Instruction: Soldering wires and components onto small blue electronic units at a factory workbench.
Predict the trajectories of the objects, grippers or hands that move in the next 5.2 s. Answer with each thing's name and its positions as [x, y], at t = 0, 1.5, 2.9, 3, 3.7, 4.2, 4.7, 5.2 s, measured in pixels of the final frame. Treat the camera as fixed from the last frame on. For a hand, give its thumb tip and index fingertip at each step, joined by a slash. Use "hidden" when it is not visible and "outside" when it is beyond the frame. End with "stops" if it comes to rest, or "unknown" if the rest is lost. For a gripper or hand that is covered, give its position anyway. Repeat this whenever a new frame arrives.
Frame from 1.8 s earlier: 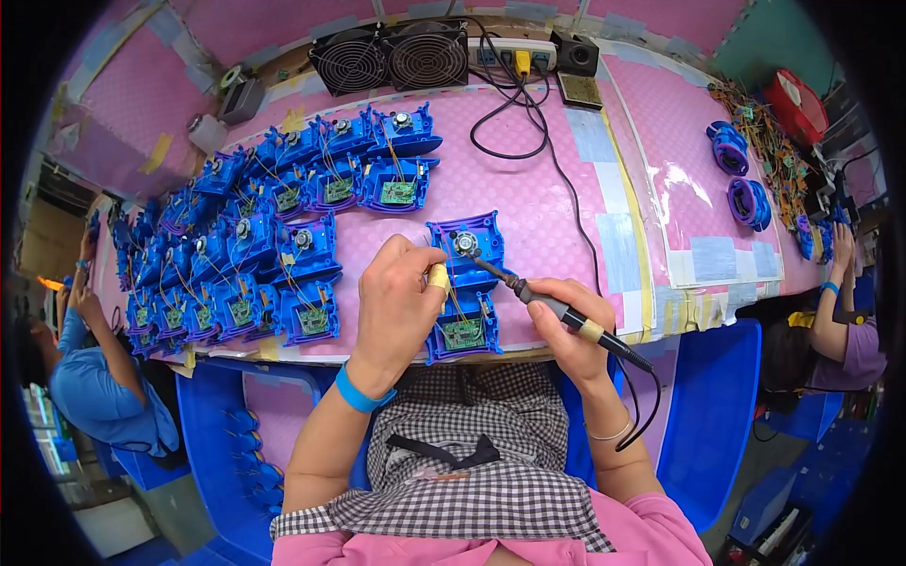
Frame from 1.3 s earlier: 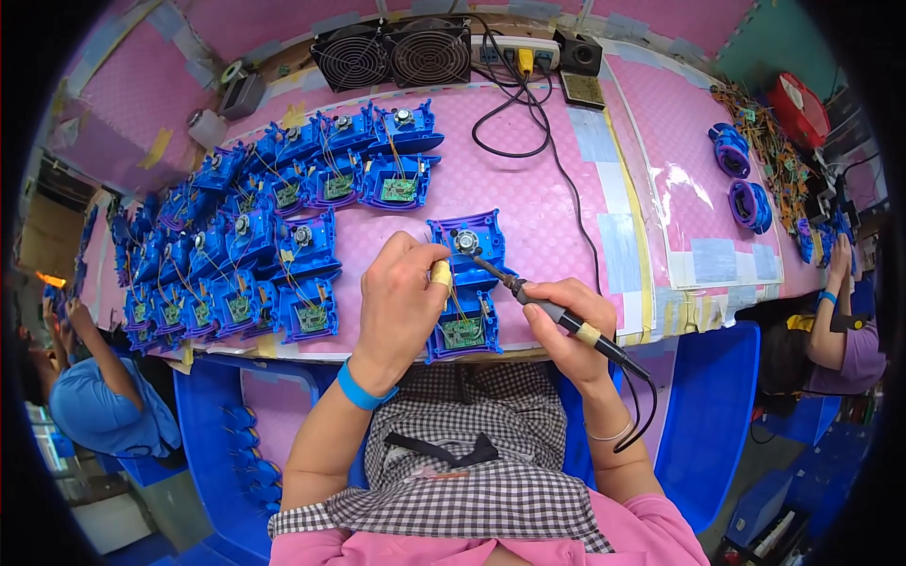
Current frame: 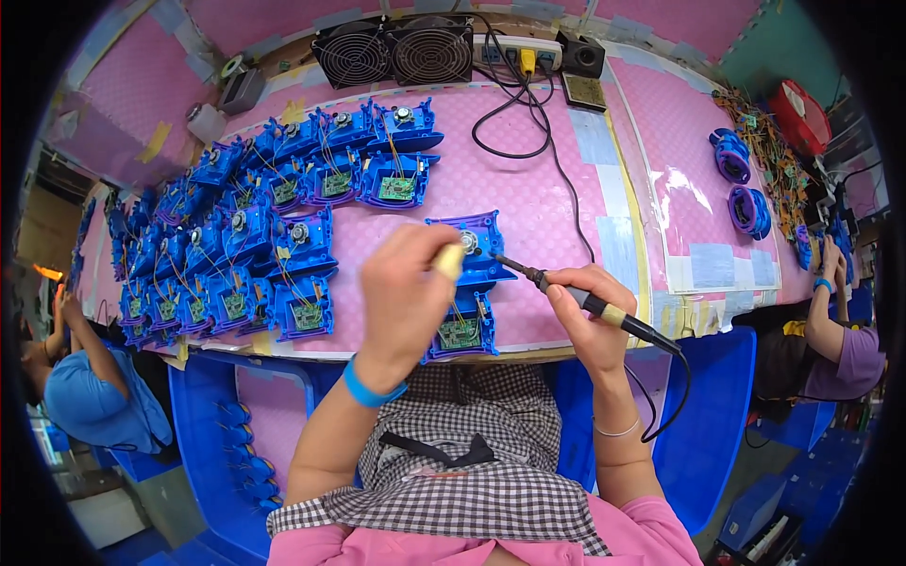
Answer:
soldering iron: [583, 299] [584, 301] [596, 304] [586, 307] [576, 306] [629, 292] [523, 302] [337, 140]
blue speaker and circuit unit: [464, 286] [464, 286] [464, 286] [464, 286] [464, 286] [464, 286] [456, 288] [308, 145]
left hand: [443, 254]/[445, 233] [463, 277]/[470, 260] [456, 272]/[461, 256] [446, 267]/[451, 252] [447, 273]/[450, 257] [447, 272]/[452, 257] [387, 254]/[401, 284] [402, 347]/[406, 351]
right hand: [551, 288]/[552, 276] [550, 290]/[552, 278] [569, 293]/[570, 282] [557, 294]/[558, 283] [545, 296]/[546, 283] [616, 279]/[616, 259] [484, 351]/[505, 310] [326, 205]/[331, 154]

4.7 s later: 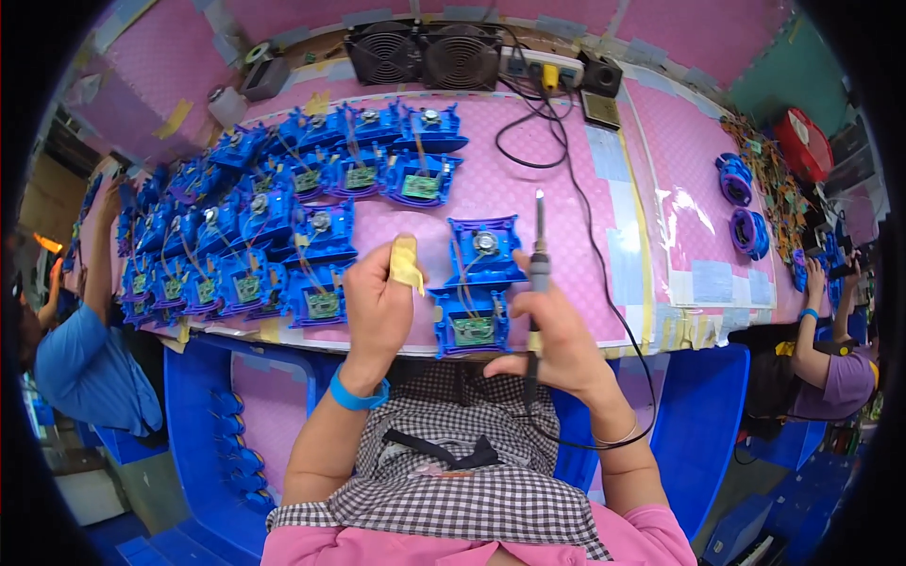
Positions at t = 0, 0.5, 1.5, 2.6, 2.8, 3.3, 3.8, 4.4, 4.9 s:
soldering iron: [538, 304] [369, 133] [742, 260] [556, 308] [560, 330] [607, 229] [551, 270] [586, 319] [565, 312]
blue speaker and circuit unit: [478, 286] [343, 135] [325, 137] stops
blue speaker and circuit unit: [749, 233] [749, 233] [739, 231] [498, 276] [503, 279] [503, 275] [482, 282] stops
left hand: [414, 247]/[423, 279] [415, 342]/[418, 347] [428, 328]/[437, 335] [471, 312]/[452, 316] [474, 323]/[455, 327] [447, 326]/[422, 332] [446, 335]/[417, 345] [423, 283]/[441, 266] [446, 270]/[455, 257]
right hand: [497, 349]/[522, 310] [351, 196]/[363, 146] [738, 243]/[747, 247] [529, 305]/[534, 288] [537, 317]/[542, 313] [567, 221]/[595, 218] [533, 272]/[539, 267] [565, 303]/[557, 287] [540, 298]/[534, 285]

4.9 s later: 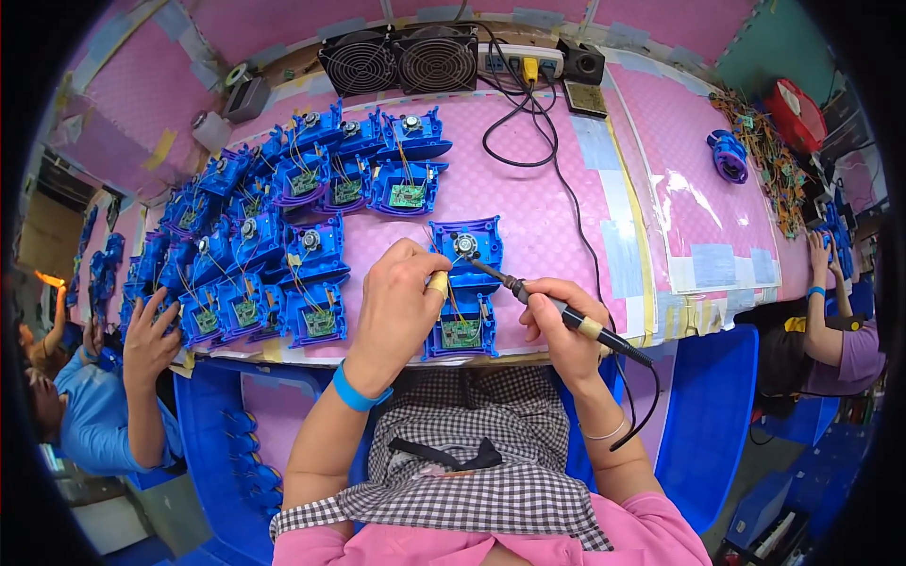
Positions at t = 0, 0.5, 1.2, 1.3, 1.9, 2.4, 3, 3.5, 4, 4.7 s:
soldering iron: [561, 310] [557, 317] [582, 298] [581, 297] [589, 297] [591, 299] [594, 300] stops
left hand: [437, 277]/[445, 263] [441, 276]/[447, 263] [465, 267]/[472, 250] [467, 266]/[471, 252] [434, 263]/[422, 267] [443, 262]/[431, 259] [428, 286]/[419, 270] [425, 283]/[419, 264] [438, 293]/[423, 299] [435, 281]/[420, 271]
right hand: [534, 298]/[527, 284] [532, 307]/[531, 290] [551, 289]/[548, 277] [551, 288]/[548, 275] [564, 287]/[562, 275] [566, 286]/[562, 275] [564, 291]/[563, 278] stops

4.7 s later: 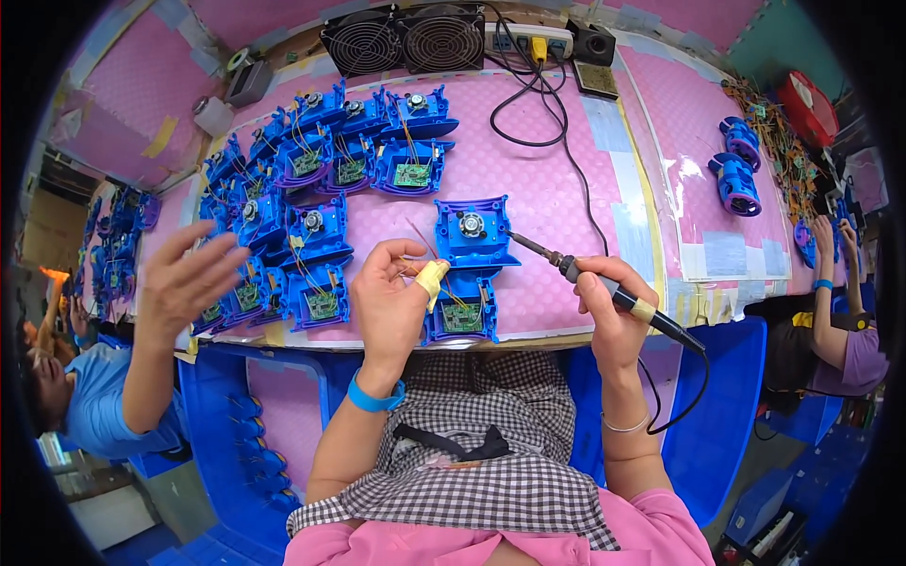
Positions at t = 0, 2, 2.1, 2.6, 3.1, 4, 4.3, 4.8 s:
soldering iron: [610, 289] [587, 287] [587, 286] [588, 288] [600, 292] [604, 294] [608, 291] [577, 291]
left hand: [442, 263]/[426, 253] [472, 260]/[476, 247] [473, 259]/[478, 247] [475, 257]/[478, 246] [474, 256]/[477, 245] [474, 255]/[479, 245] [471, 255]/[475, 244] [454, 249]/[456, 233]
right hand: [578, 278]/[578, 264] [557, 276]/[556, 263] [558, 275]/[556, 263] [559, 277]/[558, 264] [567, 281]/[569, 267] [572, 282]/[574, 266] [582, 279]/[585, 262] [543, 280]/[545, 264]

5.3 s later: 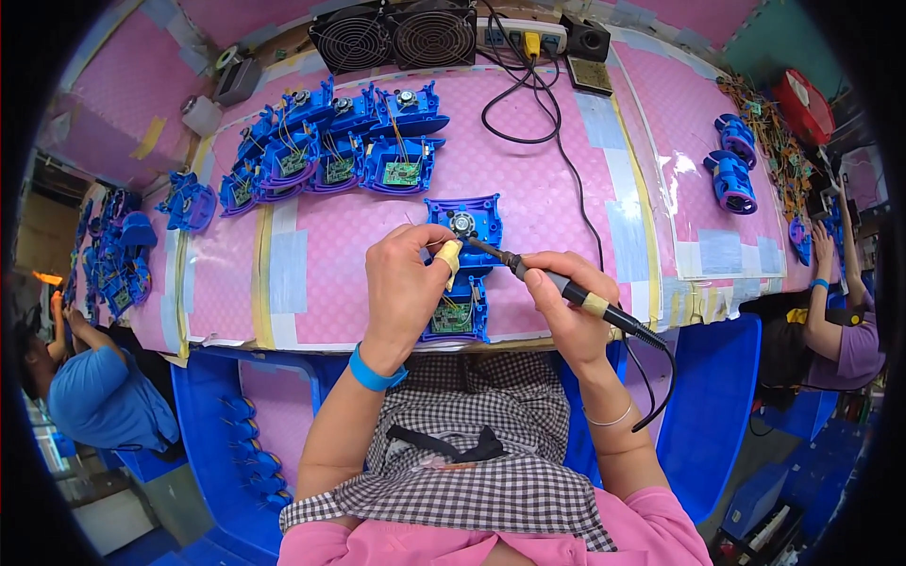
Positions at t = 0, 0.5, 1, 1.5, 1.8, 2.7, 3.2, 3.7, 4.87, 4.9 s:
soldering iron: [563, 286] [590, 291] [613, 282] [577, 345] [669, 330] [576, 277] [559, 269] [555, 267] [552, 276] [553, 274]
blue speaker and circuit unit: [460, 270] [460, 270] [460, 270] [460, 270] [454, 276] [139, 306] stops
blue speaker and circuit unit: [188, 202] [188, 202] [188, 202] [188, 202] [188, 202] [188, 202] [209, 202] [195, 198] [155, 213] [155, 213]
left hand: [450, 245]/[449, 235] [452, 246]/[450, 236] [445, 248]/[446, 237] [542, 352]/[545, 347] [509, 283]/[472, 244] [167, 235]/[161, 222] [199, 198]/[191, 202] [218, 213]/[201, 177] [307, 133]/[306, 133] [299, 138]/[297, 136]
right hand: [531, 273]/[529, 256] [559, 274]/[557, 257] [597, 264]/[592, 249] [524, 360]/[558, 356] [626, 299]/[648, 315] [534, 248]/[553, 264] [523, 247]/[535, 262] [519, 249]/[533, 263] [507, 252]/[523, 265] [512, 252]/[527, 266]

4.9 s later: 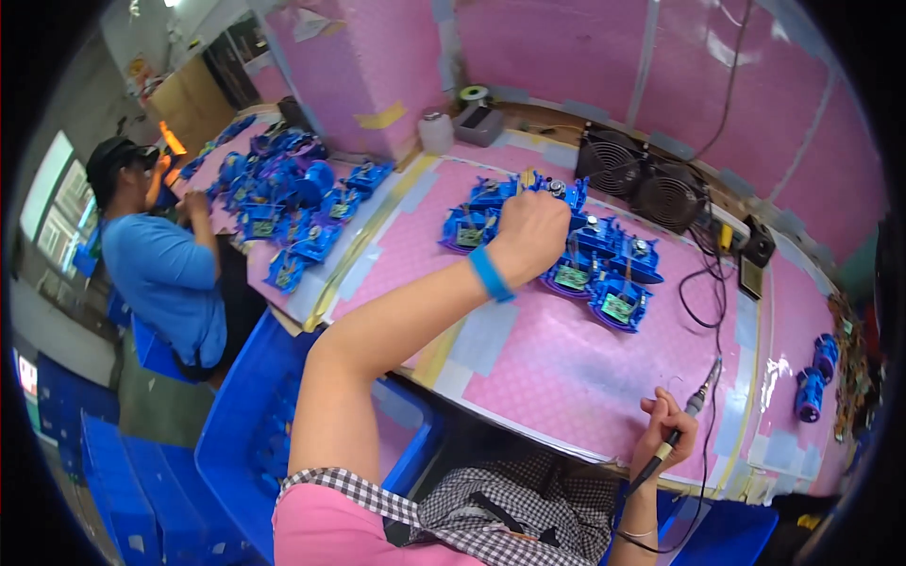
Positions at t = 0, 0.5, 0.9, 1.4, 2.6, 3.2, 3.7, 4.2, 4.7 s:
soldering iron: [678, 429] [677, 427] [670, 428] [672, 425] [664, 426] [662, 428] [665, 431] [668, 439] [634, 446]
blue speaker and circuit unit: [545, 219] [325, 263] [324, 267] [324, 267] [324, 267] [324, 267] [324, 267] [324, 267] hidden
blue speaker and circuit unit: [477, 215] [477, 215] [476, 214] [414, 191] [387, 195] [387, 195] [387, 195] [387, 195] hidden
blue speaker and circuit unit: [583, 256] [583, 256] [583, 256] [583, 256] [584, 253] [473, 211] [462, 219] [462, 219] hidden
blue speaker and circuit unit: [627, 282] [627, 282] [627, 282] [627, 282] [627, 282] [627, 282] [612, 283] [381, 291] hidden
left hand: [544, 227]/[540, 224] [337, 277]/[336, 270] [476, 212]/[472, 204] [421, 189]/[417, 195] [565, 240]/[561, 229] [478, 207]/[476, 204] [620, 293]/[605, 283] [382, 300]/[381, 284] [613, 412]/[619, 408]
right hand: [657, 402]/[664, 417] [657, 404]/[663, 418] [651, 402]/[659, 416] [651, 401]/[658, 415] [642, 400]/[653, 412] [641, 402]/[650, 413] [647, 405]/[657, 419] [646, 416]/[656, 429] [619, 439]/[625, 439]

